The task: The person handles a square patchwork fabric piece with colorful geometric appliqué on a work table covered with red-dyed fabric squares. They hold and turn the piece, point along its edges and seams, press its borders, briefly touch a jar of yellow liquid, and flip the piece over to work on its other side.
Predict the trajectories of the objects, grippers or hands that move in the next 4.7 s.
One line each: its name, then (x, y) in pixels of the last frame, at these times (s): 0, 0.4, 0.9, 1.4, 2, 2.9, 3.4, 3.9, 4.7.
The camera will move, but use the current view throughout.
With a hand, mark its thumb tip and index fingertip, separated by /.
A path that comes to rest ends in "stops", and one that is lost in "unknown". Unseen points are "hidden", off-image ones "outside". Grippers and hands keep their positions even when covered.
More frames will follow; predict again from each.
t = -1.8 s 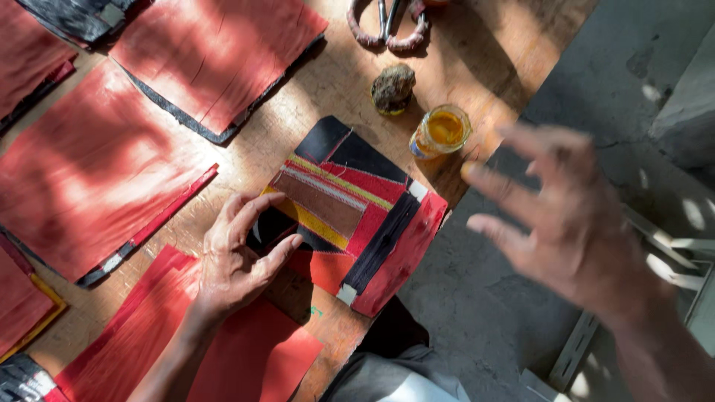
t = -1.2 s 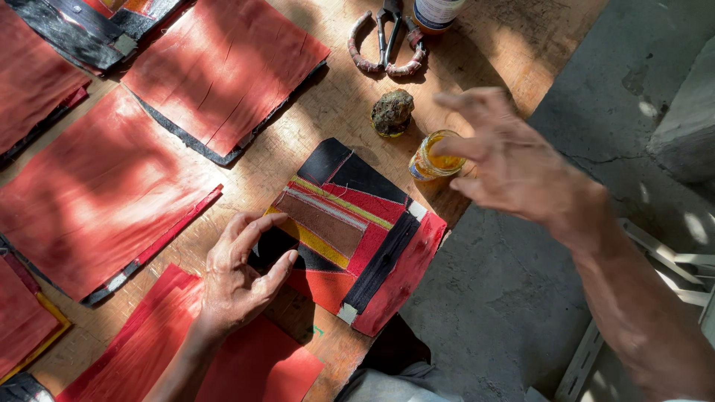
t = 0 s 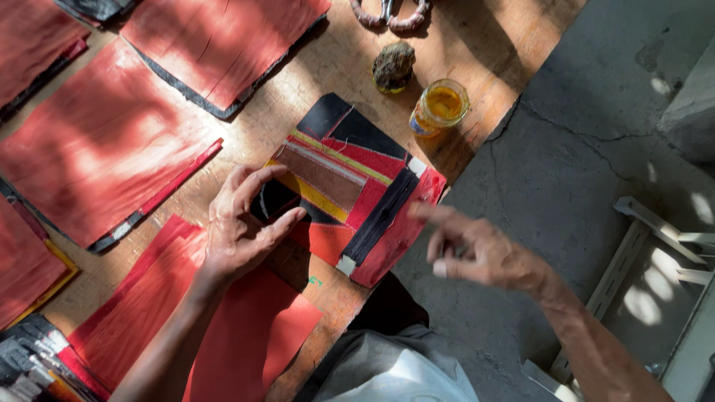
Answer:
square patchwork fabric piece with colorful geometric appliqué: (349, 191) (352, 186) (359, 182) (355, 183) (355, 184) (350, 192) (345, 196) (346, 191) (355, 221)
left hand: (300, 212)/(281, 168) (305, 208)/(286, 164) (309, 206)/(291, 162) (307, 207)/(289, 163) (307, 207)/(288, 163) (290, 193)/(278, 170) (294, 189)/(283, 156) (301, 185)/(318, 161) (338, 284)/(323, 245)
right hand: (437, 269)/(417, 214) (418, 296)/(389, 243) (436, 283)/(394, 248) (417, 292)/(372, 267) (447, 268)/(405, 236) (464, 226)/(416, 199) (481, 225)/(447, 178) (440, 289)/(398, 246) (445, 154)/(426, 132)

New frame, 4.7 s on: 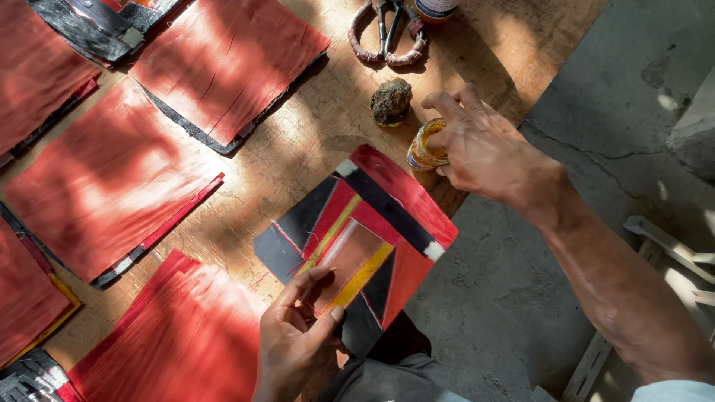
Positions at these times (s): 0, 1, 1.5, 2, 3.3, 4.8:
square patchwork fabric piece with colorful geometric appliqué: (356, 247) (349, 230) (350, 226) (355, 227) (351, 232) (353, 237)
left hand: (339, 312)/(324, 271) (335, 296)/(312, 253) (335, 291)/(313, 250) (342, 289)/(318, 251) (344, 221)/(296, 171) (335, 234)/(297, 188)
right hand: (446, 181)/(428, 158) (463, 271)/(453, 201) (443, 314)/(416, 257) (418, 339)/(388, 300) (469, 261)/(423, 236) (545, 219)/(576, 162)

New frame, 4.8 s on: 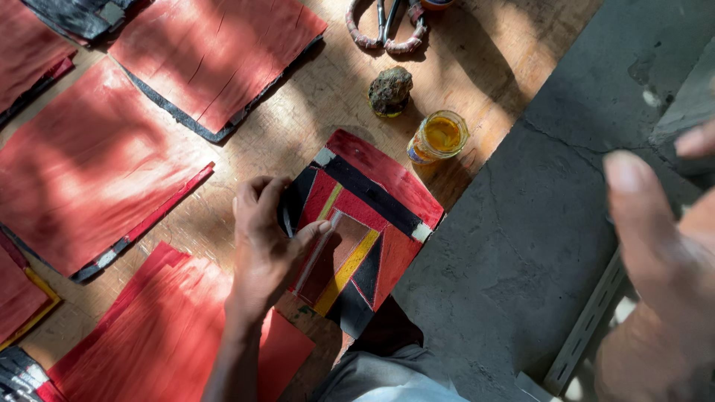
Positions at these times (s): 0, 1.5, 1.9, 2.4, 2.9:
square patchwork fabric piece with colorful geometric appliqué: (347, 230) (356, 217) (358, 213) (354, 215) (354, 221)
right hand: (545, 214)/(580, 158) (404, 337)/(364, 299) (418, 321)/(365, 304) (453, 288)/(415, 262) (452, 260)/(400, 237)

